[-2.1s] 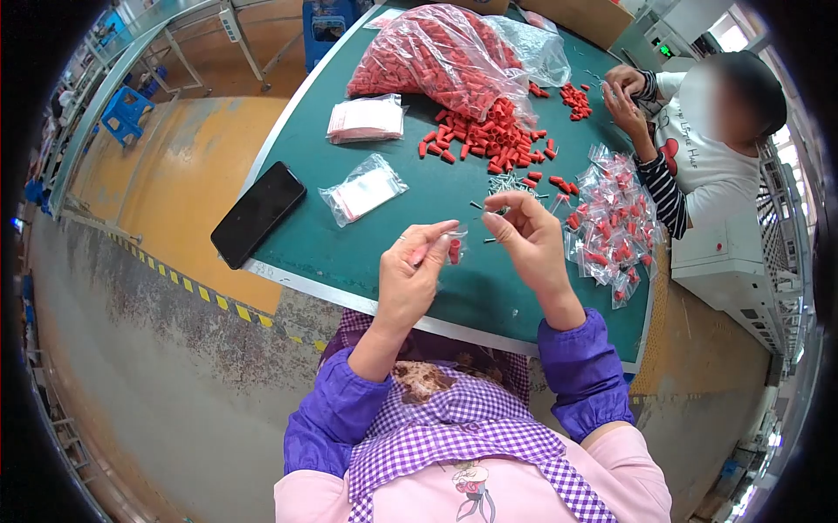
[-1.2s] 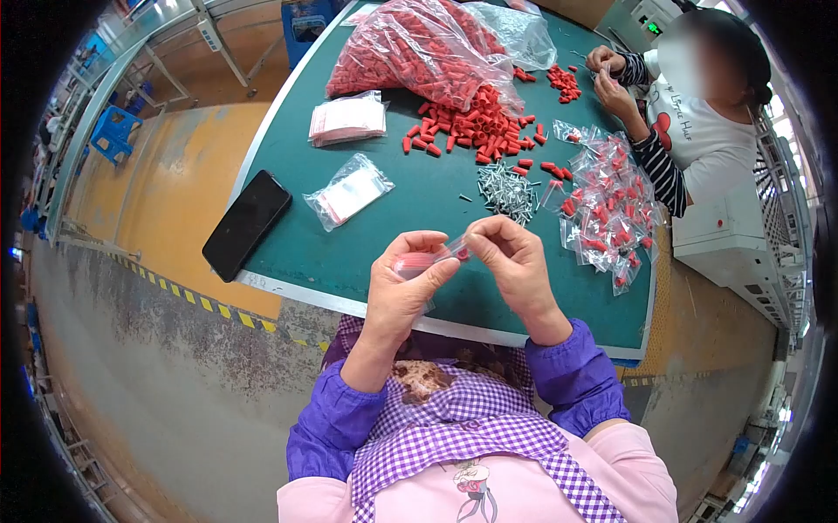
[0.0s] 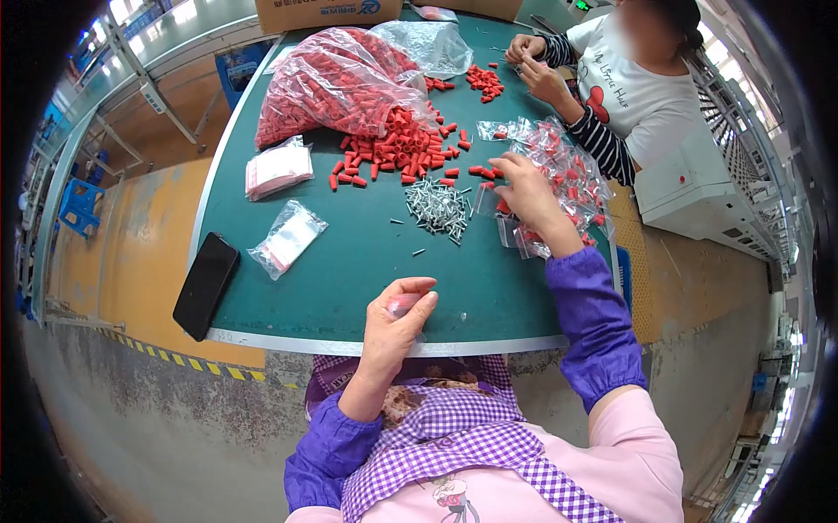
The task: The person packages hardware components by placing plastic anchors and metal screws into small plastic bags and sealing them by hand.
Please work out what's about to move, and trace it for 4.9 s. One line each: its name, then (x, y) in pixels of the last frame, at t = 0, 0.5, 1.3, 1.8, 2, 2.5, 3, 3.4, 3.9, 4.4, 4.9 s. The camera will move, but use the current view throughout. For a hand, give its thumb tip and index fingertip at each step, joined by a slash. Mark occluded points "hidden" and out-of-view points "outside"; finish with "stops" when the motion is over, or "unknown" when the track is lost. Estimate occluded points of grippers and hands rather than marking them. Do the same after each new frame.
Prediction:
stack of empty zip bags: (403, 307) (390, 315) (407, 320) (421, 314) (431, 317) (439, 324) (409, 304) (399, 309) (384, 318) (374, 311) (369, 316)
pile of filled zip bags: (560, 183) (560, 183) (606, 256) hidden hidden hidden hidden hidden hidden hidden hidden
small clear zip bag: hidden hidden hidden hidden hidden hidden hidden (425, 286) (427, 318) (409, 314) (405, 319)
left hand: (436, 295)/(433, 281) (417, 292)/(418, 284) (424, 290)/(421, 282) (433, 283)/(433, 274) (445, 283)/(445, 275) (445, 284)/(450, 270) (398, 272)/(406, 249) (380, 276)/(396, 261) (410, 294)/(413, 289) (403, 294)/(399, 298) (403, 301)/(398, 304)
right hand: (500, 184)/(493, 159) (457, 177)/(458, 149) (595, 213)/(599, 207) (600, 235)/(611, 224) (523, 270)/(533, 248) (628, 252)/(636, 241) (417, 297)/(421, 293) (433, 271)/(432, 272) (427, 295)/(426, 296) (464, 238)/(462, 226) (448, 238)/(452, 232)

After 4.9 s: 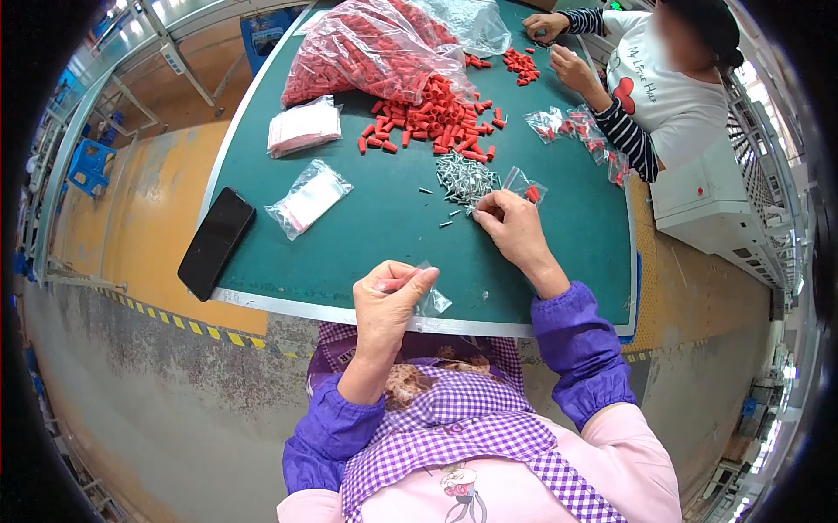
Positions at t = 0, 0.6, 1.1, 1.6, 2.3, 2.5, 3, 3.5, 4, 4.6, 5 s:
stack of empty zip bags: (392, 285) (398, 278) (397, 273) (397, 270) (401, 262) (407, 261) (398, 263) (391, 265) (375, 266) (374, 271) (383, 263)
small clear zip bag: (429, 292) (428, 282) (426, 272) (430, 264) (431, 256) (434, 255) (429, 256) (422, 255) (410, 254) (405, 257) (410, 252)
pinch of metal screws: (473, 211) (472, 203) (468, 199) (472, 195) (440, 229) hidden hidden hidden hidden hidden hidden
red plastic anchors: hidden hidden hidden hidden hidden hidden hidden hidden hidden (417, 199) (403, 244)
left hand: (429, 272)/(424, 276) (435, 270)/(426, 270) (438, 267)/(428, 258) (436, 261)/(429, 252) (431, 254)/(423, 246) (436, 254)/(425, 246) (430, 256)/(421, 247) (420, 252)/(413, 245) (408, 253)/(402, 244) (407, 257)/(399, 248) (408, 252)/(398, 241)
right hand: (478, 214)/(482, 208) (475, 201)/(477, 199) (472, 200)/(470, 197) (474, 195)/(470, 197) (456, 239)/(450, 228) (456, 254)/(442, 244) (470, 135)/(466, 126) (415, 96)/(420, 86) (410, 140)/(410, 123) (420, 217)/(423, 203) (410, 235)/(407, 231)

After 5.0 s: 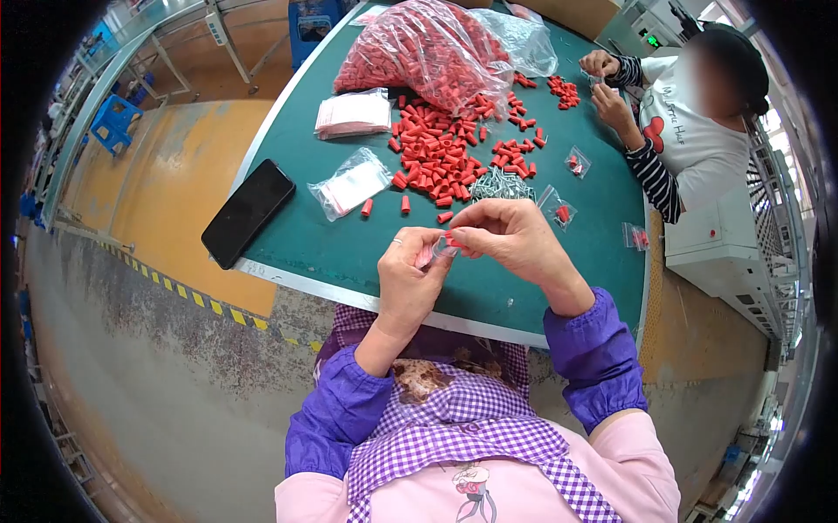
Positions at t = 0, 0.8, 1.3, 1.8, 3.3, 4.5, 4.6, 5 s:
stack of empty zip bags: (424, 256) (432, 260) (436, 274) (440, 279) (447, 284) (451, 295) stops
small zip bag with anchors and screws: (558, 209) (558, 209) (558, 209) (558, 209) (580, 208) (586, 214) stops
small clear zip bag: (444, 251) (453, 252) (477, 271) (480, 272) (626, 262) stops
red plastic anchors: (450, 239) (452, 244) (485, 277) (491, 278) hidden hidden hidden hidden
left hand: (449, 249)/(441, 237) (460, 256)/(447, 235) (471, 262)/(467, 259) (475, 266)/(474, 265) (445, 251)/(456, 237) (467, 261)/(480, 268) (471, 267)/(476, 269) (472, 269)/(474, 266)
right hand: (460, 231)/(455, 228) (456, 262)/(457, 251) (508, 260)/(505, 257) (515, 263)/(509, 258) (585, 211)/(589, 204) (495, 272)/(493, 275) (504, 264)/(501, 267) (545, 218)/(541, 212)

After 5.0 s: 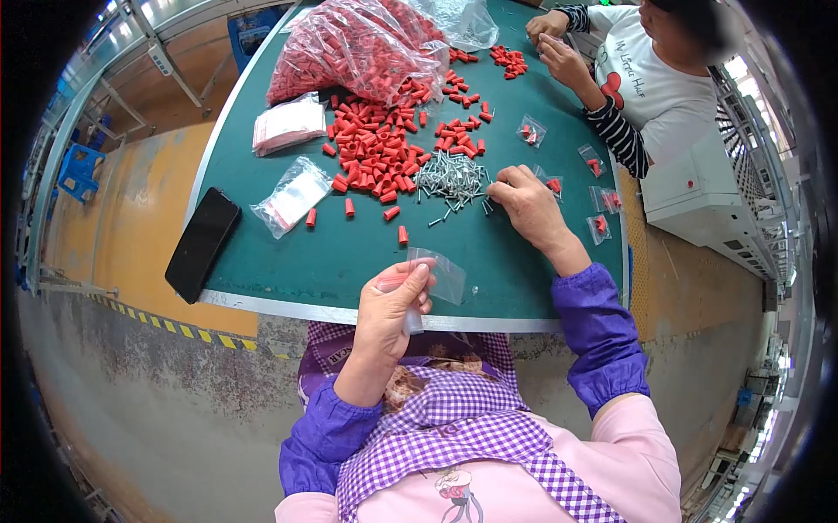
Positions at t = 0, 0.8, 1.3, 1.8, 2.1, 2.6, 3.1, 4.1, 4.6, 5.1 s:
stack of empty zip bags: (405, 295) (386, 287) (386, 287) (381, 285) (390, 291) (401, 290) (401, 282) (359, 284) (366, 277) (368, 275)
small clear zip bag: (439, 275) (441, 282) (429, 281) (425, 285) (429, 289) (423, 278) (418, 273) (377, 267) (379, 266) (385, 260)
pinch of metal screws: (486, 196) (471, 216) (431, 268) (434, 271) (438, 269) (430, 274) (419, 269) hidden hidden hidden
red plastic anchors: hidden hidden hidden hidden hidden hidden hidden (386, 210) (384, 244) (401, 246)
left hand: (422, 265)/(426, 260) (419, 263)/(421, 257) (417, 261)/(418, 256) (422, 269)/(413, 276) (435, 278)/(428, 279) (428, 277)/(410, 276) (429, 279)/(410, 262) (390, 270)/(354, 234) (392, 268)/(356, 227) (396, 264)/(359, 223)
right hand: (499, 195)/(494, 190) (479, 222)/(482, 217) (431, 274)/(427, 266) (434, 276)/(431, 267) (439, 273)/(437, 266) (447, 274)/(443, 260) (441, 275)/(429, 264) (393, 221)/(389, 205) (387, 257)/(384, 241) (403, 256)/(401, 242)

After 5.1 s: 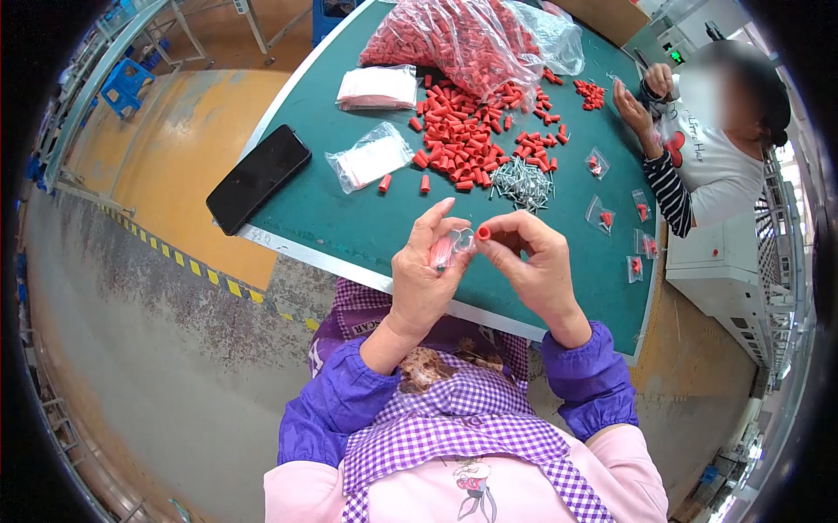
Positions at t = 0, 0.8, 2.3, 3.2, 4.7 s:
stack of empty zip bags: (440, 252) (418, 246) (418, 245) (433, 256) (462, 263)
small clear zip bag: (461, 242) (440, 233) (467, 252) (487, 245) (650, 241)
red plastic anchors: (483, 233) (464, 232) (463, 260) (485, 252) hidden
left hand: (469, 249)/(447, 200) (450, 239)/(422, 189) (462, 243)/(463, 234) (473, 245)/(471, 243) (456, 228)/(471, 210)
right hand: (482, 243)/(484, 229) (470, 236)/(470, 232) (487, 247)/(487, 241) (507, 238)/(502, 235) (477, 258)/(471, 256)

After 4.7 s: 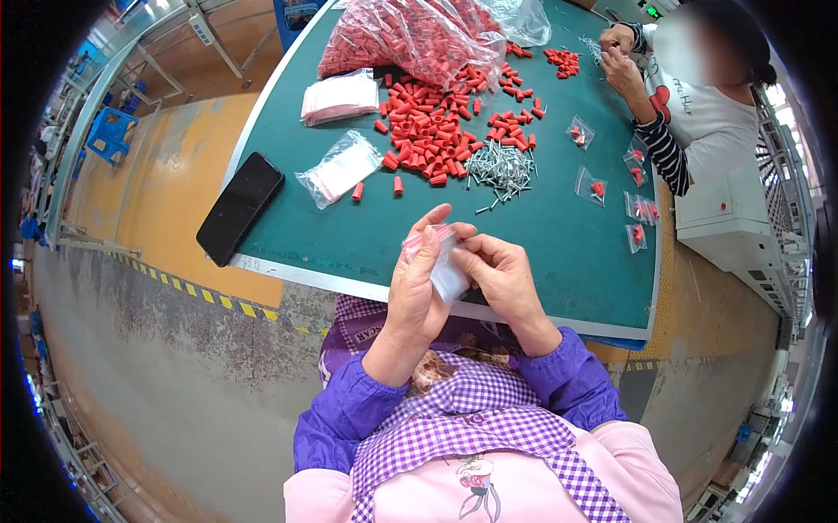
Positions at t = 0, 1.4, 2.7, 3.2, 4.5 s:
stack of empty zip bags: (440, 261) (424, 264) (432, 262) (416, 262) (400, 253)
small clear zip bag: hidden (465, 267) (457, 256) (442, 247) (419, 237)
pinch of metal screws: hidden (502, 193) (458, 253) hidden hidden
red plastic anchors: hidden hidden hidden (430, 175) (418, 238)
left hand: (425, 228)/(441, 206) (462, 252)/(459, 249) (465, 255)/(453, 249) (452, 251)/(440, 242) (429, 239)/(422, 219)
right hand: (455, 254)/(450, 252) (511, 201)/(511, 189) (471, 254)/(470, 241) (438, 184)/(436, 170) (459, 216)/(453, 206)

